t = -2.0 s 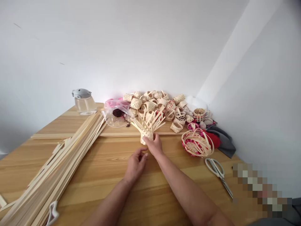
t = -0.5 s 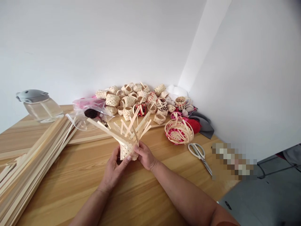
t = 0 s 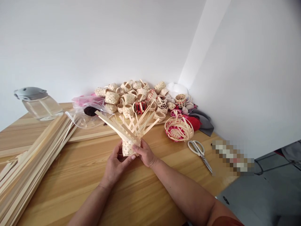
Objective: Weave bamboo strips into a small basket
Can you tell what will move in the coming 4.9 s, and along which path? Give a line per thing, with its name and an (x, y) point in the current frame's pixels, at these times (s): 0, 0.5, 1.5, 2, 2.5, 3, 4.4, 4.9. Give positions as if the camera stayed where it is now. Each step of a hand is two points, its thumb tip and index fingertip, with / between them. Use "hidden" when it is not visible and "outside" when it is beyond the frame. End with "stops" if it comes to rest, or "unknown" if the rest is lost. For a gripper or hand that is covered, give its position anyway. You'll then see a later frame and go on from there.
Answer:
unfinished bamboo basket with loose strips: (130, 144) (125, 143) (138, 132) (142, 129) (129, 143) (129, 142) (126, 148) (122, 143)
left hand: (134, 155)/(124, 140) (127, 151)/(121, 140) (129, 152)/(123, 140) (127, 151)/(126, 143) (122, 148)/(120, 143) (120, 147)/(121, 150) (132, 154)/(125, 142) (126, 150)/(119, 141)
right hand: (132, 146)/(130, 139) (146, 134)/(143, 127) (144, 134)/(138, 133) (150, 130)/(142, 131) (131, 145)/(130, 138) (128, 150)/(132, 139) (131, 149)/(127, 142) (164, 125)/(165, 121)

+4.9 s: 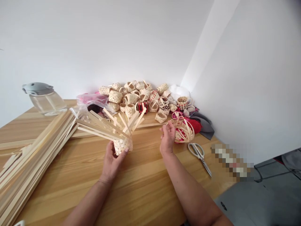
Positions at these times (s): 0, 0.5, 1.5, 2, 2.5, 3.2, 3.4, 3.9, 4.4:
unfinished bamboo basket with loose strips: (122, 142) (121, 141) (122, 142) (122, 141) (123, 140) (121, 138) (117, 136) stops
left hand: (127, 148)/(119, 139) (126, 148)/(118, 138) (126, 147)/(120, 139) (126, 146)/(121, 140) (119, 144)/(120, 138) (111, 144)/(119, 138) (109, 142)/(119, 137) (105, 141)/(118, 135) (105, 142)/(118, 137)
right hand: (164, 125)/(166, 122) (152, 130)/(142, 138) (131, 145)/(130, 156) (132, 145)/(130, 157) (133, 144)/(130, 156) (126, 163)/(120, 149) (128, 162)/(123, 147) (127, 161)/(123, 145) (126, 161)/(122, 148)

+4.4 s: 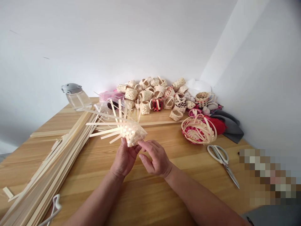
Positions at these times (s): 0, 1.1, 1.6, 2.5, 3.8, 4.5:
unfinished bamboo basket with loose strips: (132, 132) (145, 140) (136, 134) (135, 133) (137, 134) (137, 134)
small red woven basket: (157, 104) (157, 104) (157, 104) (160, 96) (158, 107) (158, 107)
small dark checkered basket: (180, 102) (180, 102) (180, 102) (180, 102) (180, 102) (184, 93)
left hand: (123, 136)/(135, 132) (144, 145)/(142, 137) (135, 140)/(133, 136) (134, 138)/(133, 134) stops
right hand: (142, 156)/(139, 143) (133, 168)/(138, 168) (139, 159)/(145, 162) (176, 92)/(171, 98) unknown

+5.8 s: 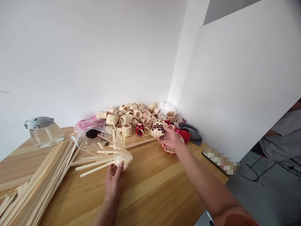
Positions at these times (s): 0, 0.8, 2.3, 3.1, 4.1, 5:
small dark checkered basket: (158, 130) (159, 131) (150, 143) (149, 144) (149, 144) (156, 119)
right hand: (162, 126)/(161, 127) (162, 131)/(163, 129) (150, 149)/(153, 142) (142, 175)/(146, 180) (148, 163)/(147, 160) (158, 118)/(158, 119)

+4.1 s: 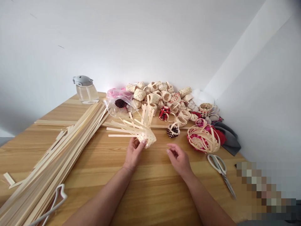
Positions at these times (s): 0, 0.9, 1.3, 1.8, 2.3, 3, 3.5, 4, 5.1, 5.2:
small dark checkered basket: (173, 131) (188, 107) (185, 109) (185, 110) (185, 109) (187, 110) stops
right hand: (168, 150)/(168, 146) (191, 106)/(191, 107) (189, 106)/(189, 108) (189, 111)/(189, 113) (187, 110)/(187, 109) (187, 114)/(188, 115) (198, 94)/(198, 96) (211, 145)/(213, 151) (169, 121)/(178, 115) (164, 119)/(176, 111)

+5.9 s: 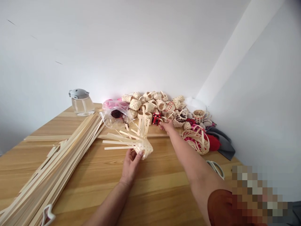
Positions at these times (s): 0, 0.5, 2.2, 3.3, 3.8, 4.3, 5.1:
unfinished bamboo basket with loose strips: (143, 146) (143, 146) (143, 146) (142, 147) (144, 147) (142, 147) (148, 153)
wide pink-trimmed basket with handles: (197, 141) (197, 141) (194, 142) (183, 85) (171, 96) stops
left hand: (142, 151)/(139, 145) (142, 151)/(139, 145) (142, 151)/(139, 145) (142, 151)/(139, 147) (142, 151)/(140, 147) (143, 153)/(138, 147) (148, 158)/(142, 142)
right hand: (160, 123)/(166, 119) (165, 124)/(172, 119) (202, 142)/(205, 138) (183, 89)/(188, 86) unknown

